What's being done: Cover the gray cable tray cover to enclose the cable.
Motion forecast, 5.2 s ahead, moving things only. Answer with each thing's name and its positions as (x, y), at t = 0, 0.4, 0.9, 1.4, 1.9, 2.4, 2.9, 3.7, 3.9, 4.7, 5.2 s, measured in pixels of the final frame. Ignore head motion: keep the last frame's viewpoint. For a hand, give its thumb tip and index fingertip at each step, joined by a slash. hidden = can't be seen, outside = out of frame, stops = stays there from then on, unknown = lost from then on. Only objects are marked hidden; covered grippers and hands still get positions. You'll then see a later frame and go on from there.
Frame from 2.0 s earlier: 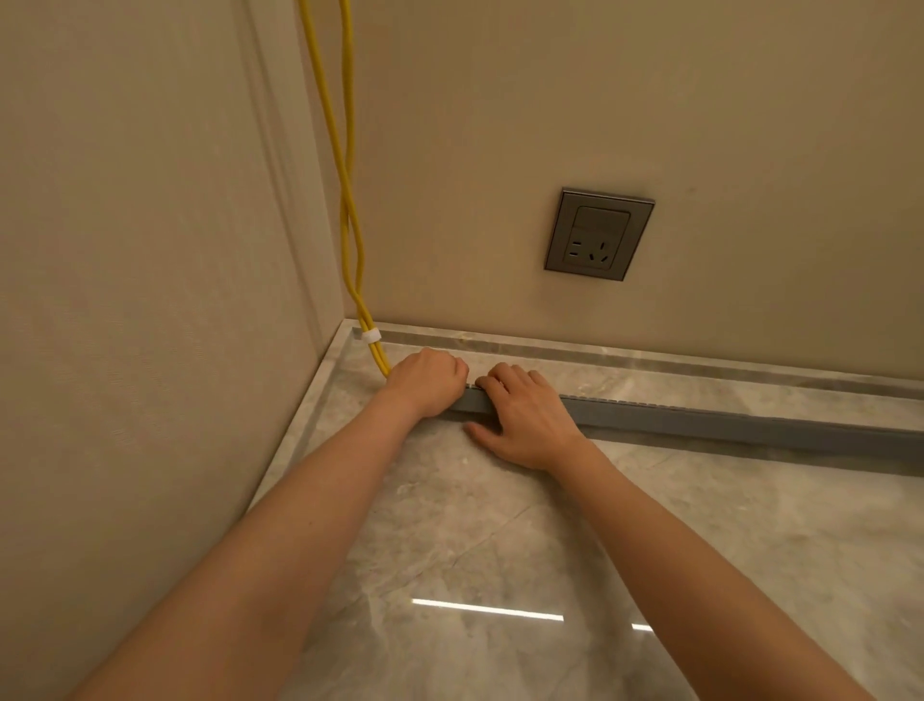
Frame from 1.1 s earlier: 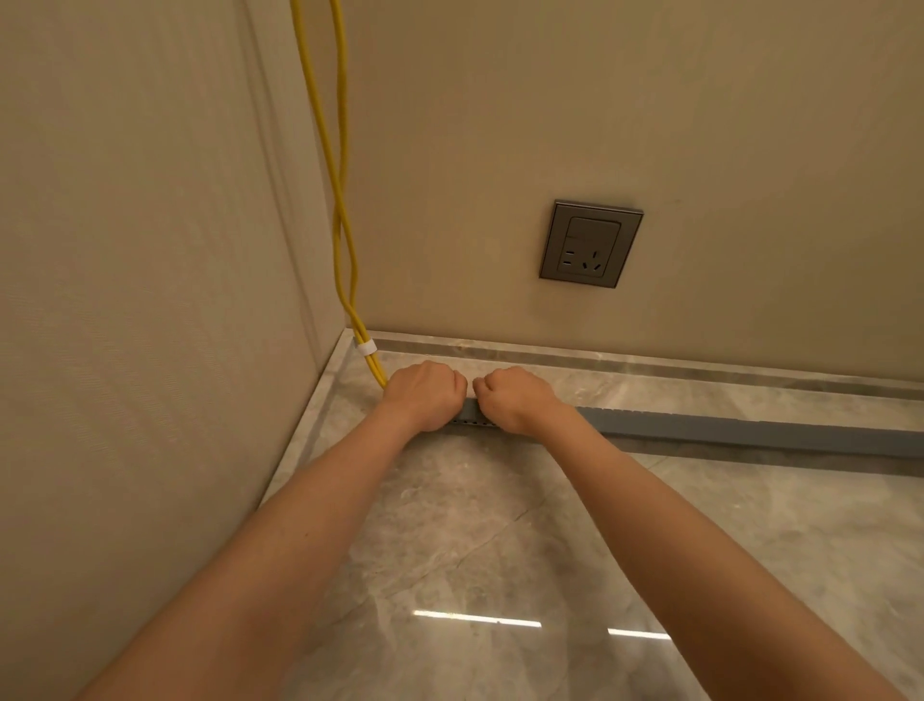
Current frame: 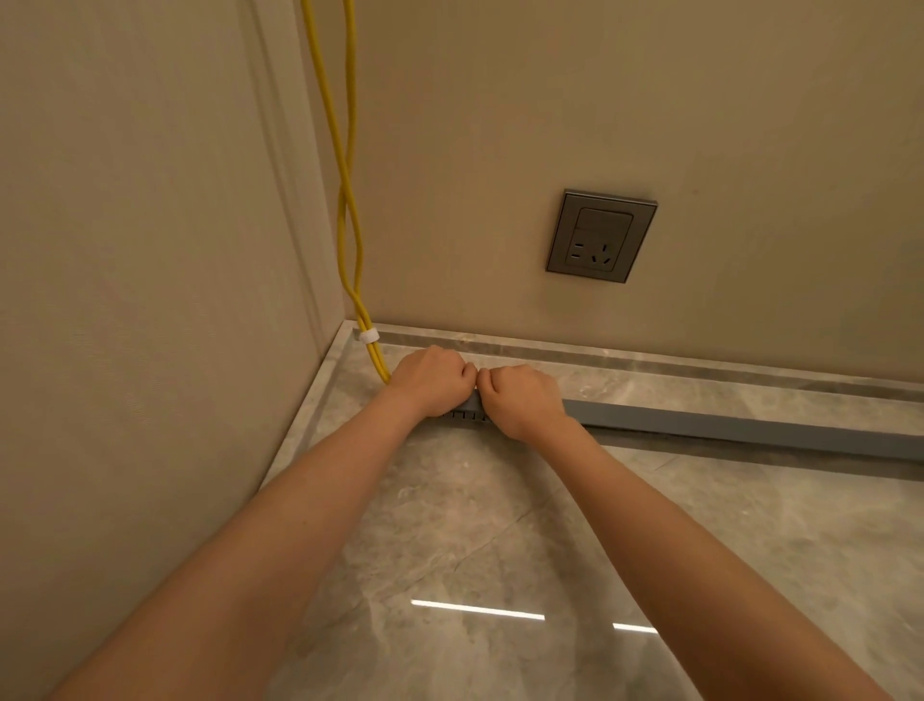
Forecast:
gray cable tray cover: (664, 422) (660, 427) (658, 425) (653, 428) (643, 410) (642, 408) (647, 412) (646, 413) (642, 412) (636, 423) (625, 420)
gray slotted cable tray: (664, 435) (659, 440) (658, 439) (653, 413) (643, 424) (643, 422) (647, 427) (647, 429) (643, 429) (636, 438) (626, 437)
left hand: (468, 359)/(446, 391) (462, 382)/(450, 403) (471, 350)/(464, 392) (407, 377)/(430, 373) (396, 385)/(409, 370) (415, 402)/(413, 374) (413, 412)/(414, 379) (409, 415)/(406, 375) (408, 414)/(406, 374) (405, 394)/(411, 388) (405, 395)/(418, 385)
right hand: (486, 367)/(491, 394) (488, 370)/(493, 396) (455, 386)/(464, 383) (466, 411)/(458, 380) (470, 392)/(464, 382) (477, 390)/(468, 388) (474, 397)/(457, 378) (463, 396)/(448, 379) (463, 390)/(453, 390) (457, 409)/(441, 397) (450, 390)/(447, 401)

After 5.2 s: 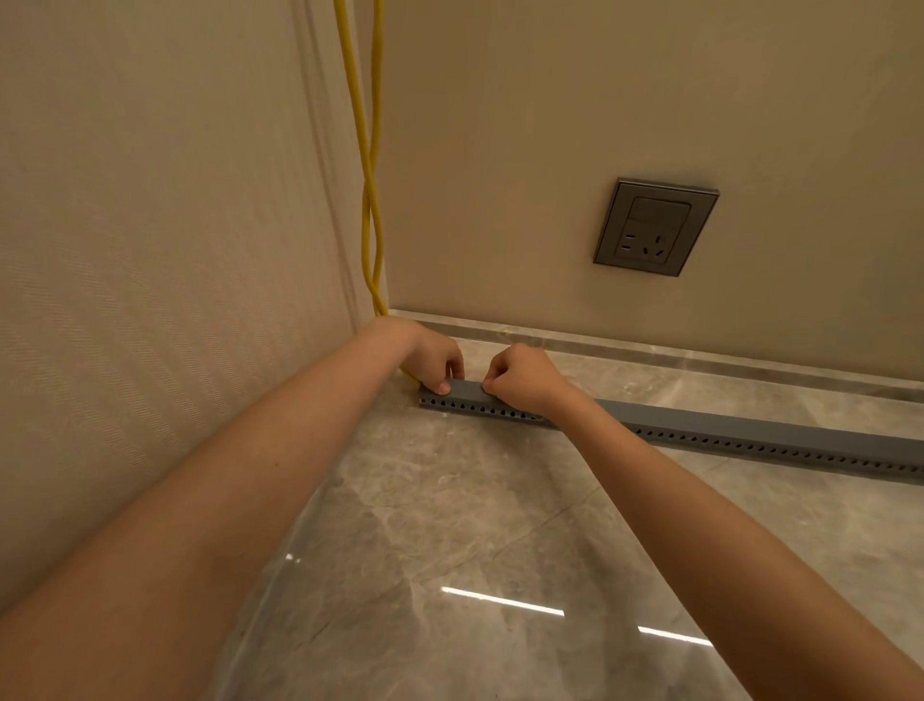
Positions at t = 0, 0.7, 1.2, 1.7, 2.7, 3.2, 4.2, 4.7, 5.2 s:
gray cable tray cover: (673, 419) (673, 439) (673, 438) (663, 436) (653, 414) (658, 413) (666, 408) stops
gray slotted cable tray: (673, 437) (673, 424) (673, 417) (663, 416) (652, 399) (658, 427) (667, 426) stops
left hand: (446, 384)/(458, 375) (440, 399)/(449, 377) (441, 394)/(445, 377) (439, 392)/(444, 374) (468, 323)/(448, 350) (463, 326)/(455, 334) (493, 378)/(489, 366) (454, 394)/(462, 366) (466, 388)/(466, 384)
right hand: (491, 381)/(487, 392) (478, 403)/(485, 389) (465, 397)/(478, 383) (465, 399)/(471, 380) (476, 343)/(477, 352) (498, 343)/(502, 367) (475, 390)/(486, 367) (488, 390)/(488, 368) (483, 386)/(485, 371)

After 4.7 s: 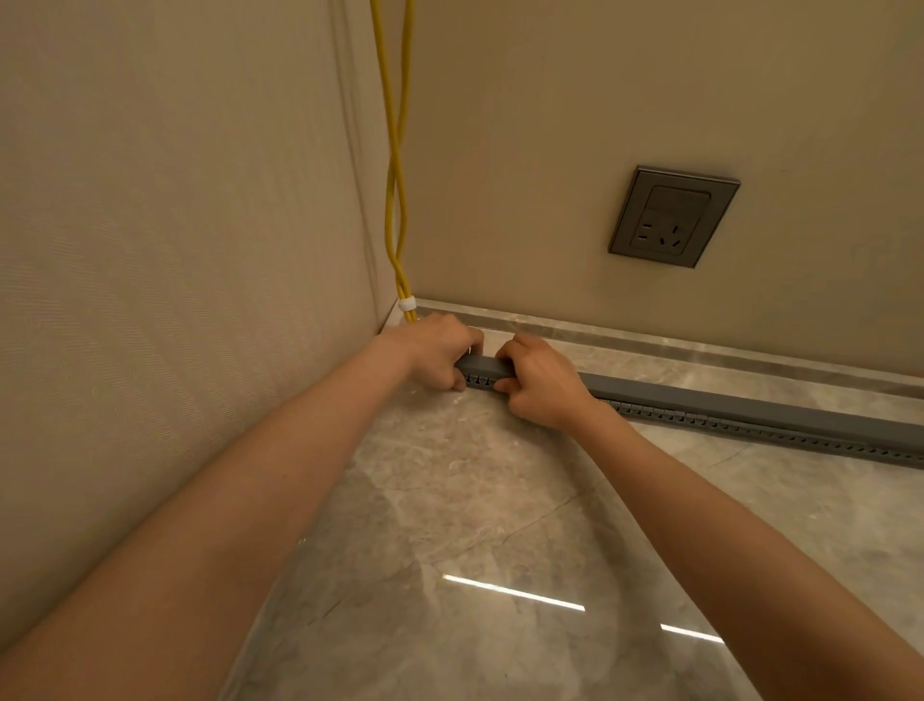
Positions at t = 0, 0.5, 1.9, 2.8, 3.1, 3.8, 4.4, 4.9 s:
gray cable tray cover: (683, 399) (683, 398) (680, 367) (687, 371) (718, 378) (719, 381) (723, 382) (766, 405)
gray slotted cable tray: (683, 418) (683, 419) (680, 383) (687, 386) (717, 395) (718, 398) (721, 398) (762, 424)
left hand: (465, 382)/(473, 354) (477, 376)/(477, 372) (480, 350)/(490, 332) (476, 366)/(487, 347) (483, 366)/(491, 352) (529, 367)/(538, 355) (523, 366)/(530, 350) (516, 374)/(528, 346)
right hand: (499, 379)/(499, 357) (495, 374)/(496, 359) (516, 359)/(499, 344) (516, 368)/(514, 352) (543, 373)/(542, 356) (563, 391)/(556, 358) (559, 384)/(555, 348) (582, 391)/(586, 368)

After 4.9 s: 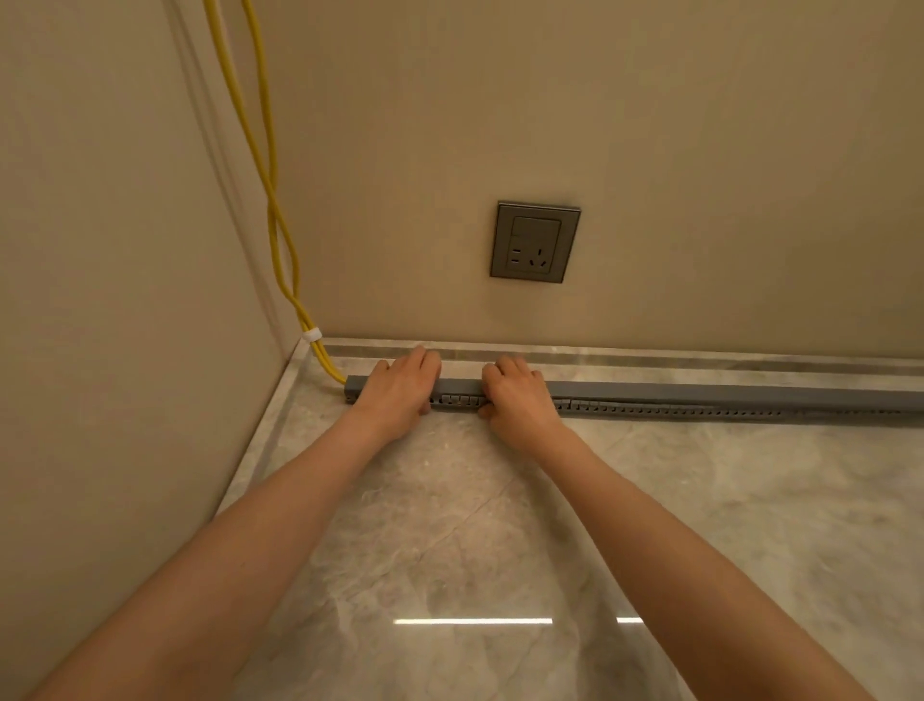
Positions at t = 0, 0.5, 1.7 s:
gray cable tray cover: (635, 392) (644, 380) (629, 361)
gray slotted cable tray: (635, 409) (643, 397) (635, 375)
left hand: (424, 396)/(433, 368) (383, 369)/(395, 340) (530, 367)/(522, 351)
right hand: (486, 404)/(488, 381) (547, 393)/(544, 368) (592, 369)/(579, 350)

